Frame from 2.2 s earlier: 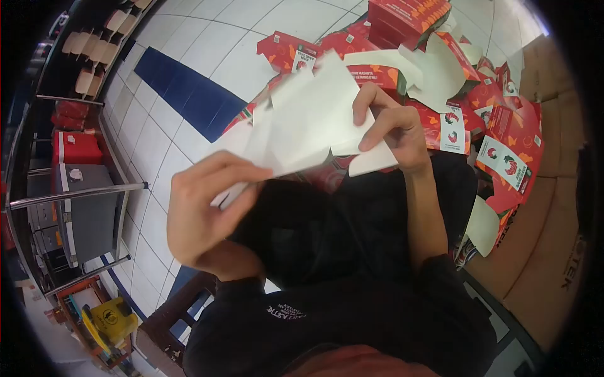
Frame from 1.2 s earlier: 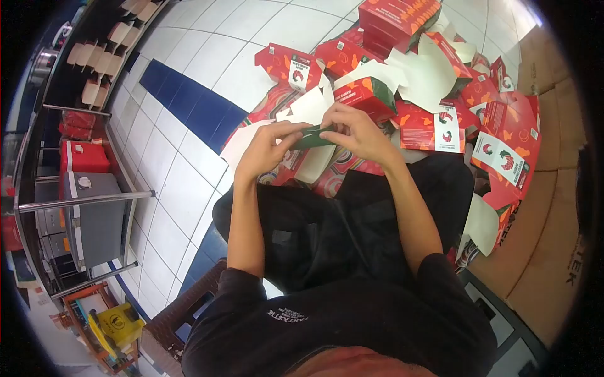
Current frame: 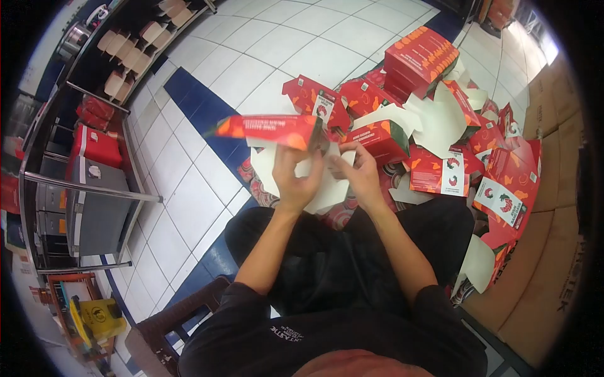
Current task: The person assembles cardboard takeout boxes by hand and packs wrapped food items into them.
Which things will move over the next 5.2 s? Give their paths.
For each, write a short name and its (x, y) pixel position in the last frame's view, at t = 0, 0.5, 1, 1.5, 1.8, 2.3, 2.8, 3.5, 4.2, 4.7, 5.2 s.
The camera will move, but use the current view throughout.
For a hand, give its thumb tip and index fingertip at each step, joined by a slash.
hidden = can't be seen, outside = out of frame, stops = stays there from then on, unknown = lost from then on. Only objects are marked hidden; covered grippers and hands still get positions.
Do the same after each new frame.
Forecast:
red and green takeout box: (283, 146) (280, 146) (303, 128) (336, 125) (304, 143) (303, 139) (287, 151) (301, 146) (333, 145) (331, 142) (324, 151)
left hand: (316, 152)/(309, 148) (319, 147)/(312, 143) (345, 162)/(333, 132) (327, 167)/(330, 150) (307, 142)/(297, 124) (309, 140)/(306, 132) (316, 144)/(308, 131) (331, 148)/(328, 135) (341, 171)/(343, 151) (315, 146)/(312, 137) (314, 148)/(310, 145)
right hand: (334, 158)/(336, 149) (337, 164)/(334, 155) (336, 164)/(348, 129) (345, 159)/(353, 134) (341, 163)/(333, 141) (341, 153)/(345, 138) (338, 163)/(334, 148) (342, 161)/(345, 146) (358, 145)/(351, 134) (372, 136)/(363, 125) (347, 160)/(340, 147)

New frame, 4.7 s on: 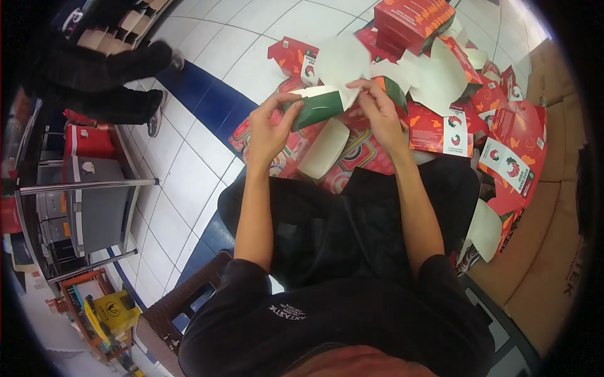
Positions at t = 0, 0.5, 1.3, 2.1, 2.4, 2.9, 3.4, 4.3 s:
red and green takeout box: (319, 100) (313, 110) (313, 113) (305, 87) (293, 88) (284, 88) (225, 80) (229, 92)
red and green takeout box: (322, 149) (322, 149) (322, 149) (322, 149) (322, 149) (322, 149) (322, 149) (335, 104)
left hand: (301, 105)/(298, 96) (300, 107)/(297, 105) (306, 116)/(305, 108) (278, 96)/(251, 73) (231, 92)/(263, 82) (231, 92)/(255, 82) (196, 106)/(202, 89) (252, 102)/(192, 87)
right hand: (364, 91)/(354, 80) (338, 118)/(329, 104) (329, 118)/(330, 106) (328, 116)/(341, 90) (331, 120)/(337, 87) (339, 111)/(331, 82) (401, 89)/(387, 69) (356, 108)/(344, 101)

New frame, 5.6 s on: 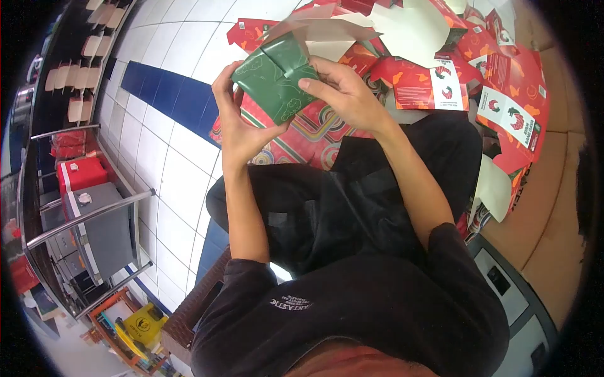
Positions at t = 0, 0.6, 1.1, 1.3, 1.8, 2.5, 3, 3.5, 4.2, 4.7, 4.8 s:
red and green takeout box: (264, 94) (264, 95) (231, 117) (226, 113) (238, 124) (249, 118) (228, 105) (223, 98) (238, 96) (257, 97) (242, 94)
red and green takeout box: (288, 71) (292, 66) (268, 81) (262, 79) (275, 90) (293, 91) (239, 82) (231, 77) (254, 75) (283, 74) (268, 72)
red and green takeout box: (357, 56) (357, 56) (357, 56) (357, 56) (357, 56) (357, 56) (357, 56) (332, 71) (288, 44) (329, 48) (339, 39)
left hand: (291, 116)/(236, 63) (296, 112)/(239, 63) (295, 130)/(287, 100) (295, 124)/(284, 95) (290, 127)/(283, 105) (281, 130)/(272, 107) (243, 110)/(223, 89) (238, 97)/(175, 83) (271, 101)/(201, 73) (295, 112)/(227, 66) (285, 107)/(215, 68)
right hand: (303, 80)/(293, 77) (325, 58)/(303, 66) (321, 61)/(312, 59) (322, 61)/(313, 59) (323, 60)/(316, 54) (317, 65)/(315, 63) (336, 59)/(339, 58) (354, 86)/(355, 75) (319, 70)/(312, 57) (323, 61)/(317, 50) (346, 40)/(335, 35)

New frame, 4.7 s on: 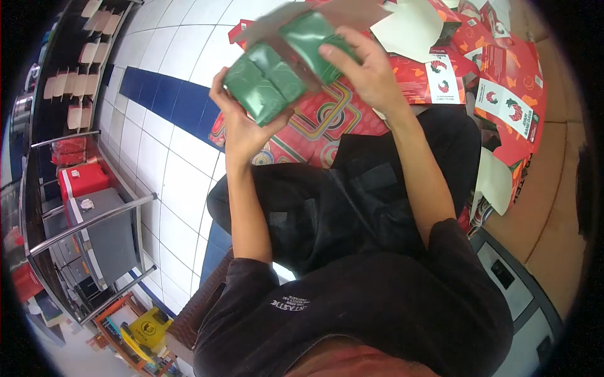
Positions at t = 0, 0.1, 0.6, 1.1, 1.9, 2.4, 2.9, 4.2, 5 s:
red and green takeout box: (253, 97) (238, 95) (253, 96) (271, 100) (258, 117) (242, 127) (248, 121) (269, 103) (288, 102)
red and green takeout box: (277, 74) (264, 72) (277, 76) (295, 80) (285, 98) (268, 107) (274, 100) (291, 85) (303, 89)
red and green takeout box: (316, 44) (324, 36) (302, 55) (323, 61) (321, 77) (301, 83) (306, 78) (315, 67) (319, 77)
left hand: (292, 111)/(222, 68) (281, 106)/(210, 71) (289, 111)/(221, 71) (302, 111)/(239, 67) (310, 130)/(234, 77) (284, 124)/(280, 111) (292, 127)/(285, 110) (299, 112)/(267, 70) (308, 130)/(269, 64)
right hand: (317, 59)/(310, 48) (338, 37)/(328, 32) (302, 66)/(297, 60) (319, 49)/(313, 41) (342, 44)/(337, 42) (335, 45)/(325, 44) (334, 47)/(326, 42) (311, 50)/(301, 47) (311, 61)/(301, 60)

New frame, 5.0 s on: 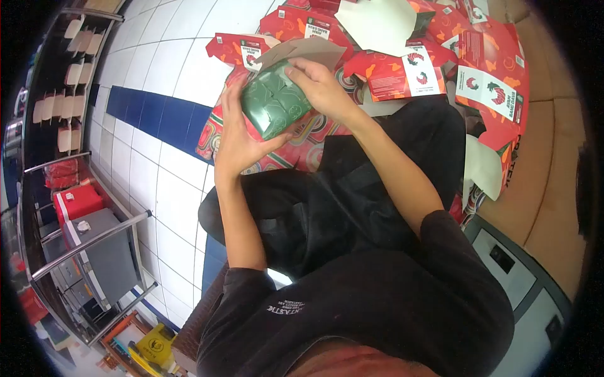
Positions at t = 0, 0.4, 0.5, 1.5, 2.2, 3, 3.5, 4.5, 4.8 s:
red and green takeout box: (266, 110) (247, 124) (246, 124) (239, 130) (235, 121) (242, 111) (236, 111) (241, 111) (248, 109)
red and green takeout box: (279, 96) (256, 111) (255, 112) (247, 117) (242, 110) (249, 101) (246, 100) (252, 98) (262, 99)
red and green takeout box: (293, 83) (264, 97) (264, 97) (256, 102) (248, 99) (256, 92) (254, 90) (260, 89) (274, 93)
red and green takeout box: (300, 26) (300, 26) (294, 32) (314, 59) (287, 69) (270, 80) (271, 76) (268, 78) (285, 83)
left hand: (288, 136)/(244, 75) (256, 143)/(223, 100) (255, 145)/(222, 103) (249, 149)/(214, 111) (253, 135)/(212, 103) (274, 124)/(220, 89) (275, 121)/(218, 88) (272, 123)/(223, 84) (276, 125)/(238, 80)
right hand: (285, 67)/(276, 67) (327, 35)/(330, 32) (319, 45)/(321, 43) (311, 87)/(311, 77) (293, 64)/(285, 58) (269, 85)/(266, 70) (272, 82)/(272, 69) (267, 87)/(268, 80) (277, 70)/(276, 65)

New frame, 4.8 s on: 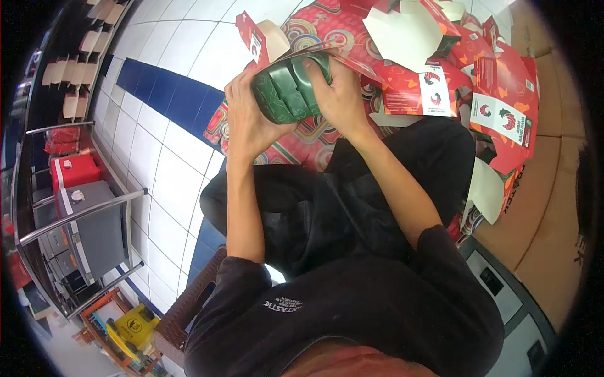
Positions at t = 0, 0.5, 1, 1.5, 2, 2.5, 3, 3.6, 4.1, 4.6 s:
red and green takeout box: (269, 99) (260, 100) (253, 106) (249, 109) (261, 101) (276, 102) (222, 114) (203, 116) (238, 110) (273, 110)
red and green takeout box: (285, 91) (272, 95) (267, 107) (261, 109) (275, 96) (288, 96) (229, 100) (191, 101) (228, 90) (271, 96)
red and green takeout box: (297, 87) (286, 92) (282, 108) (274, 108) (288, 92) (299, 91) (234, 85) (180, 89) (220, 76) (270, 83)
red and green takeout box: (315, 78) (309, 87) (311, 100) (303, 101) (311, 87) (312, 85) (239, 67) (168, 76) (209, 59) (266, 65)
red and green takeout box: (261, 40) (261, 40) (261, 40) (261, 40) (261, 40) (261, 40) (253, 44) (249, 47) (265, 26) (321, 5)
left hand: (294, 119)/(264, 68) (293, 118)/(250, 70) (296, 125)/(242, 77) (294, 123)/(240, 77) (301, 126)/(254, 74) (301, 118)/(273, 70) (235, 108)/(187, 93) (155, 118)/(164, 113) (190, 102)/(196, 100) (254, 91)/(221, 86)
right hand: (306, 65)/(305, 60) (331, 63)/(332, 50) (337, 75)/(341, 60) (337, 77)/(341, 61) (336, 67)/(338, 59) (303, 72)/(297, 67) (341, 49)/(337, 45) (272, 75)/(271, 70) (318, 4)/outside outside

